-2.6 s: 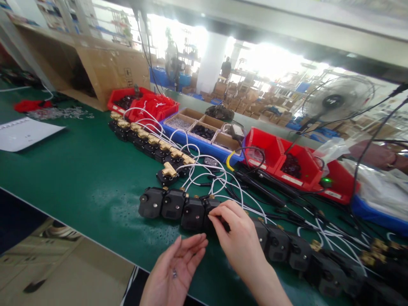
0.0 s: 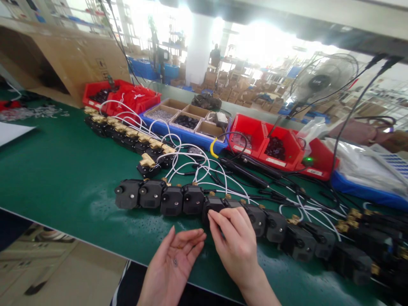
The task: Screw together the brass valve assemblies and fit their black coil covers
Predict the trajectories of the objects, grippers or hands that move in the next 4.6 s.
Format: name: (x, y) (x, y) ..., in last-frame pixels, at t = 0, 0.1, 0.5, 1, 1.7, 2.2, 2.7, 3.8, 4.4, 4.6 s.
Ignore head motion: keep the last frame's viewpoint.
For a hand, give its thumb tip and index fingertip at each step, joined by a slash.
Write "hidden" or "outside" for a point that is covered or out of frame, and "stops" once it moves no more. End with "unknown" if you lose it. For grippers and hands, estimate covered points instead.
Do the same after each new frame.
handful of small silver screws: (175, 261) (175, 262) (175, 262) (184, 263) (196, 266) (188, 266) (187, 266) (191, 266) hidden hidden
left hand: (178, 231)/(192, 232) (178, 231)/(192, 232) (179, 232)/(192, 232) (183, 228)/(200, 231) (193, 228)/(212, 233) (190, 231)/(205, 234) (190, 231)/(204, 234) (192, 230)/(208, 235) (204, 228)/(229, 238) (206, 227)/(230, 236)
right hand: (212, 217)/(210, 213) (212, 217)/(210, 213) (213, 215)/(210, 214) (203, 251)/(193, 254) (217, 254)/(212, 260) (242, 222)/(237, 223) (238, 218)/(233, 217) (233, 235)/(227, 234) (216, 267)/(210, 276) (232, 259)/(227, 268)

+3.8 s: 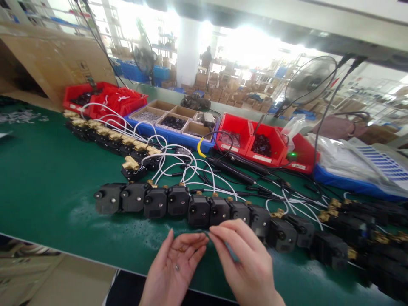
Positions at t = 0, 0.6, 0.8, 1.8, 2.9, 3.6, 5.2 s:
handful of small silver screws: (177, 268) hidden hidden (193, 264) hidden (202, 266) (204, 266)
left hand: (180, 232)/(194, 235) (191, 228)/(215, 236) (193, 227)/(215, 234) (193, 231)/(208, 234) (215, 228)/(235, 244) (203, 233)/(219, 237) (202, 234)/(219, 239)
right hand: (217, 233)/(210, 232) (200, 266)/(195, 276) (215, 257)/(211, 266) (244, 216)/(239, 216) (221, 268)/(214, 280) (259, 222)/(256, 222) (260, 215)/(264, 221)

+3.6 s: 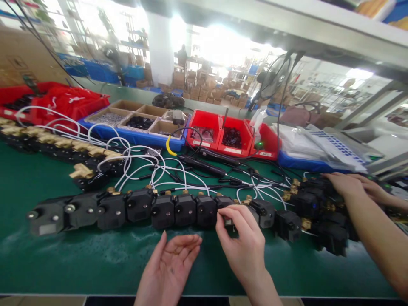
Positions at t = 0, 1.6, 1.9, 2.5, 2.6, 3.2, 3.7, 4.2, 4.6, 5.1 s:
left hand: (174, 236)/(187, 236) (173, 236)/(186, 239) (177, 232)/(193, 237) (197, 232)/(218, 240) (202, 232)/(221, 242) (199, 234)/(218, 241) (201, 233)/(218, 242) (200, 233)/(219, 241) (208, 230)/(228, 239) (226, 232)/(244, 242)
right hand: (223, 214)/(219, 215) (225, 207)/(229, 212) (224, 233)/(217, 233) (251, 242)/(251, 215) unknown

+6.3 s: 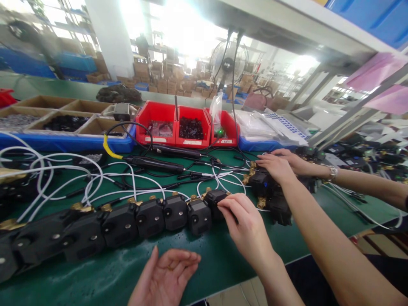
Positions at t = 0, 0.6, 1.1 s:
left hand: (167, 247)/(184, 254) (162, 245)/(176, 249) (161, 250)/(177, 248)
right hand: (223, 206)/(218, 207) (259, 249)/(254, 248) (251, 175)/(250, 173)

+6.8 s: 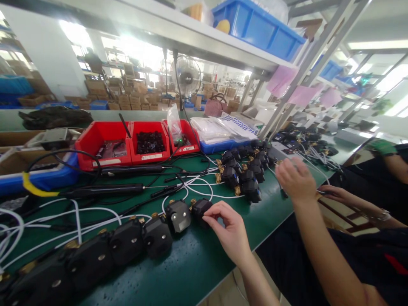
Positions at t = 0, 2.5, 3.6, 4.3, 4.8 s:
black electric screwdriver with red-taped cord: (133, 171) (164, 77) outside (340, 224) (301, 247)
right hand: (205, 215)/(205, 219) (130, 86)/(156, 70) (399, 126)/(374, 135) unknown

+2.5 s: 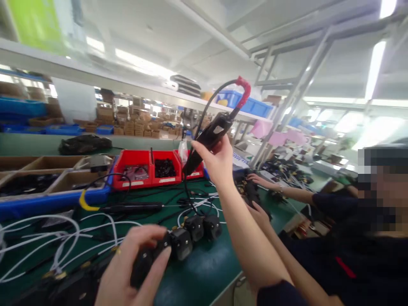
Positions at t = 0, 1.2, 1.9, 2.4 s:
black electric screwdriver with red-taped cord: (207, 141) (338, 176) (306, 227) (291, 252)
left hand: (179, 235)/(170, 214) (293, 202)/(288, 193) (219, 229)/(226, 219) (218, 235)/(228, 230)
right hand: (191, 145)/(201, 136) (310, 171)/(308, 173) unknown

